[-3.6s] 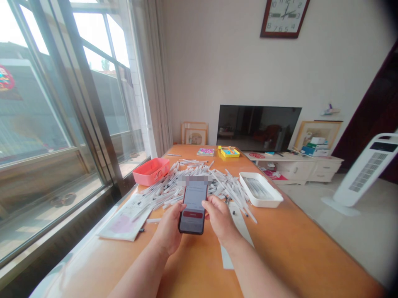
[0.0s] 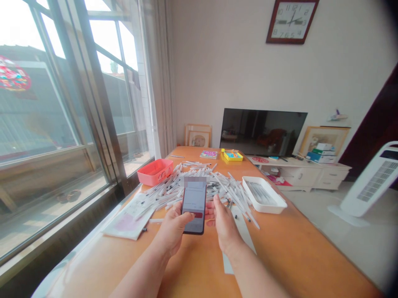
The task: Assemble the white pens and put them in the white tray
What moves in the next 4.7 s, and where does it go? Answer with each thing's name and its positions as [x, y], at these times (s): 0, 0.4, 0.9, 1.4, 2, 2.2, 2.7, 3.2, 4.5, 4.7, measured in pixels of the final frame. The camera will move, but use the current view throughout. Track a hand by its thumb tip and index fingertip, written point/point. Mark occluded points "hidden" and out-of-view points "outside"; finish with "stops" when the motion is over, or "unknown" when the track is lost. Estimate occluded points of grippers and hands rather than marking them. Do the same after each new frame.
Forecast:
left hand: [195, 216]/[197, 203] [194, 215]/[196, 202] [195, 215]/[197, 203] [195, 214]/[197, 202] [194, 213]/[196, 202] [194, 214]/[197, 202] [186, 202]/[195, 202] stops
right hand: [218, 195]/[205, 207] [217, 196]/[204, 208] [215, 196]/[203, 209] [213, 196]/[202, 209] [212, 198]/[202, 209] [212, 198]/[202, 209] [208, 201]/[203, 212] [199, 214]/[197, 211] [199, 210]/[198, 210] [202, 207]/[201, 210]

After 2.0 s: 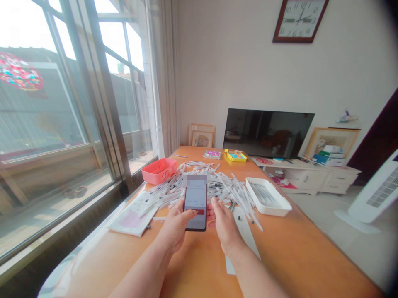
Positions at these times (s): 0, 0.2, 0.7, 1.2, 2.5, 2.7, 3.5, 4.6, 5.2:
black smartphone: [195, 204] [195, 205] [195, 204] [195, 204] [196, 205] [196, 206] [204, 208] [209, 209] [201, 205]
left hand: [198, 213]/[199, 201] [198, 213]/[200, 202] [189, 201]/[198, 201] [188, 199]/[197, 198] [188, 199]/[199, 197] [189, 198]/[199, 196] [196, 203]/[204, 201] [201, 206]/[205, 203] [192, 200]/[201, 199]
right hand: [215, 197]/[205, 209] [215, 198]/[205, 209] [211, 200]/[205, 212] [202, 213]/[200, 210] [202, 209]/[201, 209] [205, 206]/[204, 209] [211, 200]/[218, 186] [219, 196]/[227, 185] [214, 199]/[208, 202]

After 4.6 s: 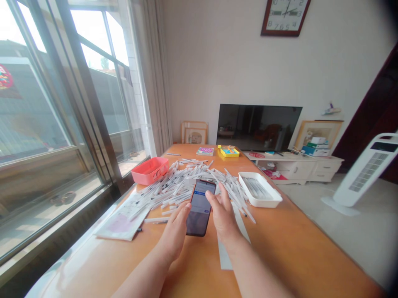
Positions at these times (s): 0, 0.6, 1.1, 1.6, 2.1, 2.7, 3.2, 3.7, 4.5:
black smartphone: [200, 208] [192, 204] stops
left hand: [191, 205]/[196, 201] [182, 200]/[192, 198] [181, 201]/[190, 198] [181, 201]/[191, 197] [181, 201]/[190, 196] [182, 201]/[190, 197] stops
right hand: [210, 193]/[219, 182] [205, 197]/[200, 200] [194, 210]/[192, 205] [199, 201]/[194, 205] [197, 204]/[194, 206] [198, 204]/[194, 208] [195, 207]/[193, 206] [195, 209]/[192, 205] [191, 213]/[191, 204]

